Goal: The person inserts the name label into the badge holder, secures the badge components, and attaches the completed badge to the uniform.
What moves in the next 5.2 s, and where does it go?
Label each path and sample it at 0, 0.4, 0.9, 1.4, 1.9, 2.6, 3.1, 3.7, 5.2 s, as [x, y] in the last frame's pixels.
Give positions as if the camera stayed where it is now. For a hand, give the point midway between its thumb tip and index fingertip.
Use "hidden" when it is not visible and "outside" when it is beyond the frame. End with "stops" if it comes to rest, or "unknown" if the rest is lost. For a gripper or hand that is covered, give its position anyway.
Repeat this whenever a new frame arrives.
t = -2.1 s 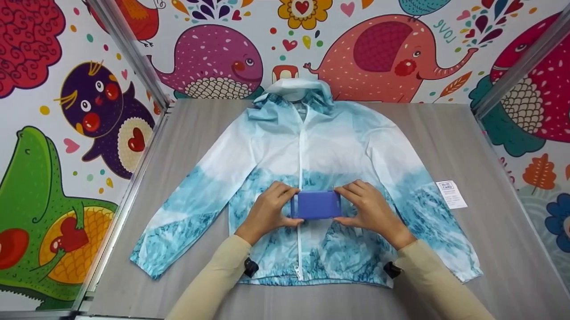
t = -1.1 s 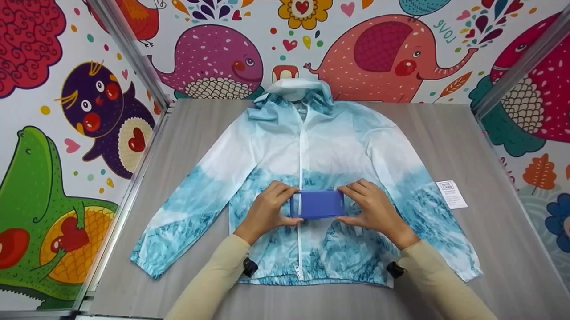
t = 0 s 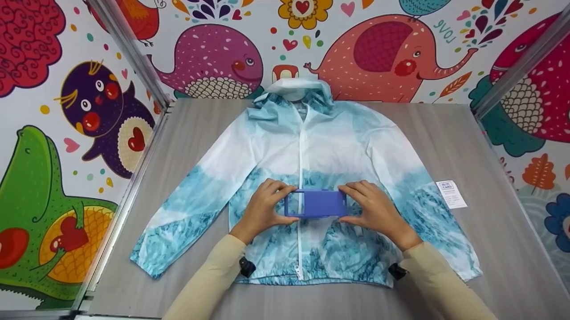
purple badge holder back cover: [325, 203] [328, 203] [332, 203] [338, 201] [339, 204] [339, 209] stops
right hand: [339, 208] [341, 209] [346, 208] [352, 207] [352, 209] [350, 214] [350, 214] [351, 214] [461, 183]

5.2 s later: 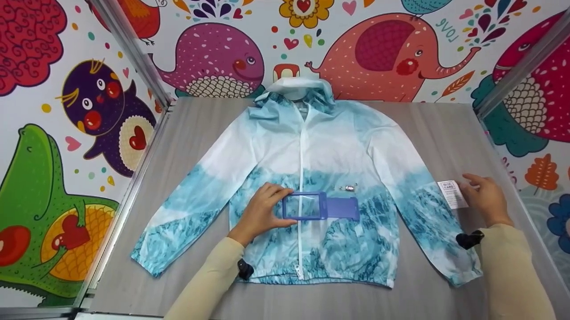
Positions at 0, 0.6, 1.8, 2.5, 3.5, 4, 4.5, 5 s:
white printed name label: [452, 195] [452, 195] hidden [452, 190] [457, 177] [455, 168] [438, 159] [413, 163]

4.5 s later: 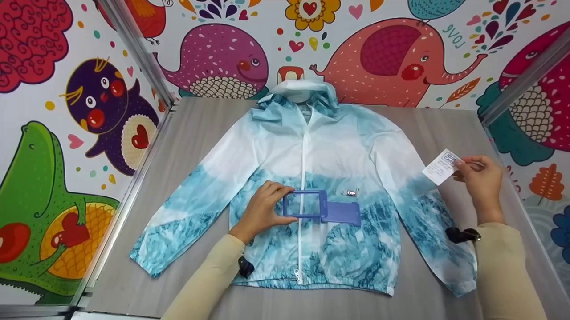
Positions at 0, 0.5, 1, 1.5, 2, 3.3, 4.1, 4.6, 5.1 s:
purple badge holder frame with clip: [305, 204] [306, 202] [307, 202] [310, 201] [311, 200] [313, 201] [316, 202] stops
white printed name label: [442, 167] [417, 170] [390, 181] [376, 188] [354, 193] [342, 199] [335, 200] [331, 201] [327, 201]
left hand: [296, 210] [298, 208] [299, 208] [301, 207] [302, 206] [304, 206] [306, 207] [308, 207] [311, 207]
right hand: [459, 165] [430, 165] [400, 178] [384, 186] [368, 193] [353, 203] [347, 204] [341, 204] [339, 204]

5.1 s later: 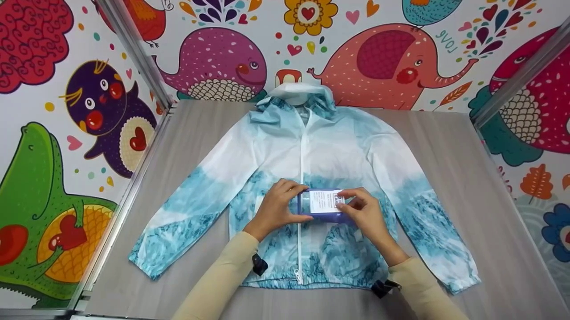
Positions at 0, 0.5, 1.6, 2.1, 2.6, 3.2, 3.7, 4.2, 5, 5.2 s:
purple badge holder frame with clip: [319, 202] [319, 202] [318, 202] [314, 202] [308, 203] stops
purple badge holder back cover: [339, 218] [339, 218] [339, 218] [339, 218] [339, 218] [340, 214] [341, 213] [344, 207] [349, 192] [351, 191]
white printed name label: [327, 201] [324, 201] [318, 203] [314, 203] [307, 204] stops
left hand: [311, 207] [312, 207] [311, 207] [305, 208] [299, 209] stops
right hand: [338, 204] [334, 204] [333, 202] [347, 201] [352, 212] [351, 217] [351, 219] [355, 212] [364, 198] [364, 198]

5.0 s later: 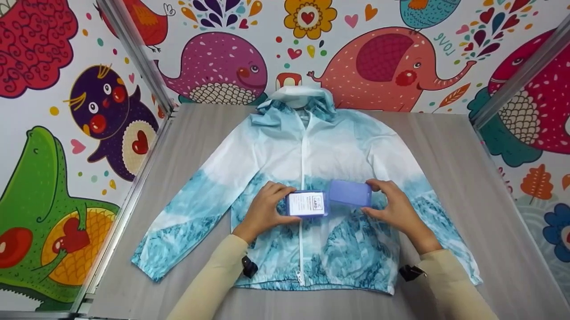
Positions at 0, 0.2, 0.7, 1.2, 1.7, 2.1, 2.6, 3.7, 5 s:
purple badge holder back cover: [350, 193] [351, 192] [344, 201] [343, 202] [342, 202] [339, 203] [332, 204] [320, 205] [317, 205]
right hand: [365, 199] [365, 199] [359, 206] [357, 206] [355, 206] [353, 207] [346, 208] [333, 209] [337, 208]

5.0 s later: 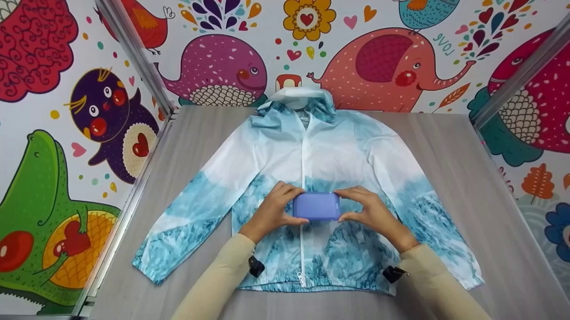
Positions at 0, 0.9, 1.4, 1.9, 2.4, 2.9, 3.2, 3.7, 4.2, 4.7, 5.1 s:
purple badge holder frame with clip: [315, 206] [315, 206] [309, 201] [310, 200] [309, 201] [310, 198] [308, 197] [307, 197] [306, 199] stops
purple badge holder back cover: [318, 206] [316, 205] [310, 201] [312, 200] [311, 201] [311, 198] [310, 197] [308, 197] [307, 198] [308, 200] [308, 203]
left hand: [307, 210] [308, 210] [300, 206] [302, 205] [300, 206] [302, 203] [299, 203] [298, 203] [297, 205] [300, 208] [303, 210]
right hand: [337, 209] [334, 209] [343, 199] [349, 199] [349, 202] [345, 200] [343, 200] [341, 201] [341, 200] [337, 200] [335, 200]

